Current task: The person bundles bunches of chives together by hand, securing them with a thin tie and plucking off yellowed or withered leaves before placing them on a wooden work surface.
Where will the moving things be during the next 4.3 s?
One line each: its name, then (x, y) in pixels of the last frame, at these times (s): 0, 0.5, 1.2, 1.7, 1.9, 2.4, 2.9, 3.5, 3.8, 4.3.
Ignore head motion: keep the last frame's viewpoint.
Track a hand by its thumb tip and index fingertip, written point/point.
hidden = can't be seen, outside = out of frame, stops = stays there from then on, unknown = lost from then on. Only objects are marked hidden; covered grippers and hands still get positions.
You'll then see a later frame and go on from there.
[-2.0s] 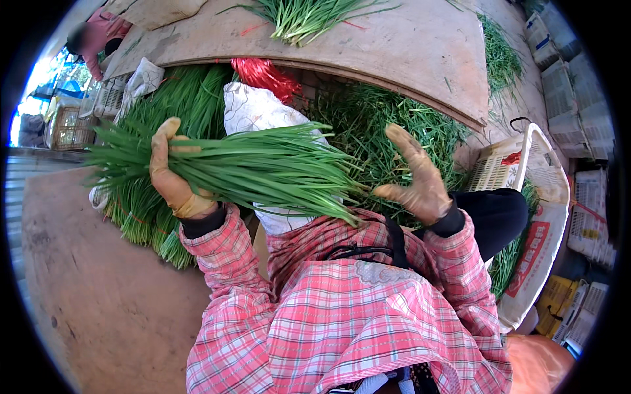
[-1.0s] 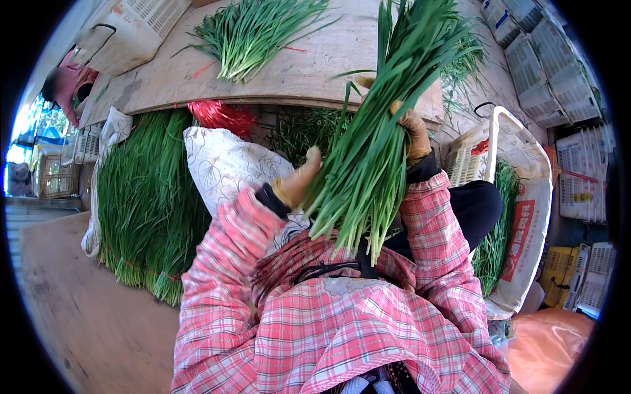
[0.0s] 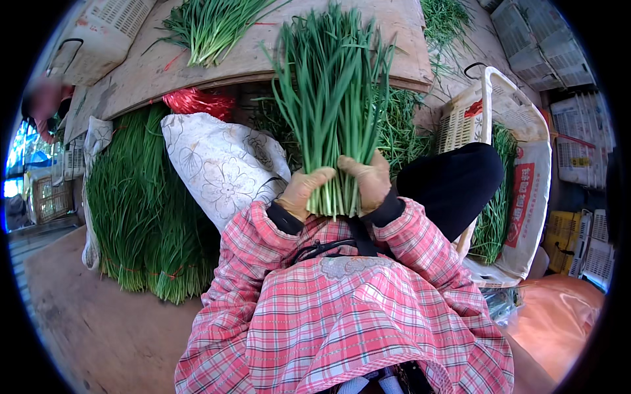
bunch of green chives: (333, 116) (321, 115) (321, 114) (323, 115) (319, 108) (325, 116) (297, 102) (223, 155) stops
left hand: (324, 168)/(335, 167) (298, 166)/(335, 165) (296, 165)/(331, 163) (309, 165)/(344, 166) (319, 181)/(333, 175) (324, 192)/(338, 183) (294, 213)/(301, 187) (223, 252)/(222, 226) (224, 249)/(222, 233) (224, 247)/(222, 233)
right hand: (344, 158)/(347, 145) (352, 150)/(345, 145) (328, 159)/(326, 143) (379, 163)/(384, 151) (326, 171)/(336, 156) (334, 178)/(337, 166) (302, 192)/(298, 168) (295, 112)/(285, 105) (266, 71)/(262, 66) (246, 94)/(246, 88)

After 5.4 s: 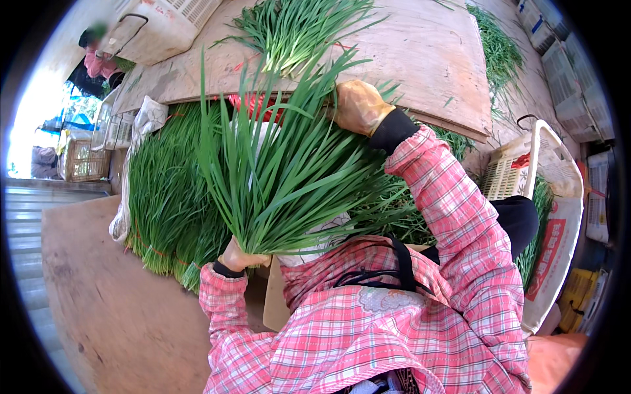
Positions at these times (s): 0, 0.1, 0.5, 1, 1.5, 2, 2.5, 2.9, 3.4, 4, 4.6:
bunch of green chives: (281, 169) (276, 170) (272, 172) (278, 173) (324, 169) (331, 175) (328, 176) (329, 179) (323, 187) (331, 189) (326, 186)
left hand: (267, 258)/(271, 237) (268, 258)/(271, 237) (267, 256)/(270, 225) (262, 256)/(264, 225) (252, 212)/(247, 188) (265, 215)/(250, 194) (261, 215)/(252, 197) (254, 212)/(253, 200) (245, 217)/(244, 208) (249, 216)/(238, 206) (244, 211)/(243, 205)
right hand: (329, 109)/(336, 106) (329, 103)/(336, 102) (364, 177)/(357, 170) (400, 199)/(397, 196) (470, 162)/(465, 154) (432, 156)/(425, 152) (404, 213)/(409, 209) (430, 154)/(428, 148) (375, 188)/(377, 183) (421, 154)/(419, 144) (365, 153)/(377, 138)

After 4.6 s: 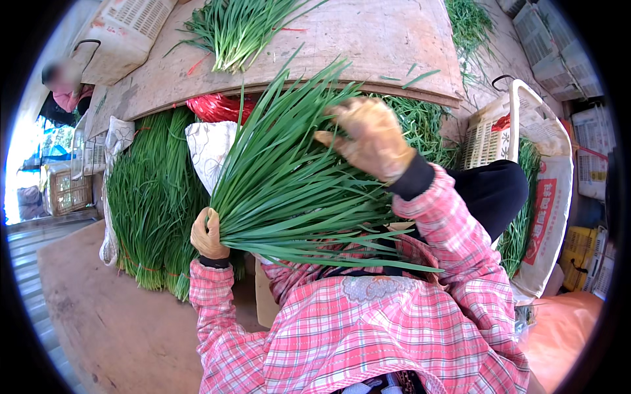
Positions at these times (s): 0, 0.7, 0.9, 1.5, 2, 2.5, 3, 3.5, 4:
bunch of green chives: (294, 177) (293, 173) (297, 173) (295, 176) (288, 172) (296, 167) (288, 171) outside (251, 16)
left hand: (216, 217)/(213, 211) (217, 219)/(214, 213) (218, 219)/(212, 213) (224, 219)/(211, 209) (231, 217)/(204, 198) (229, 216)/(209, 199) (222, 219)/(214, 202) (160, 37)/(143, 22) (235, 54)/(203, 44)
right hand: (322, 138)/(334, 120) (357, 115)/(346, 112) (378, 88)/(375, 85) (390, 94)/(385, 97) (403, 179)/(396, 175) (416, 126)/(409, 116) (370, 115)/(365, 114) (406, 145)/(401, 146) (403, 160)/(398, 162)

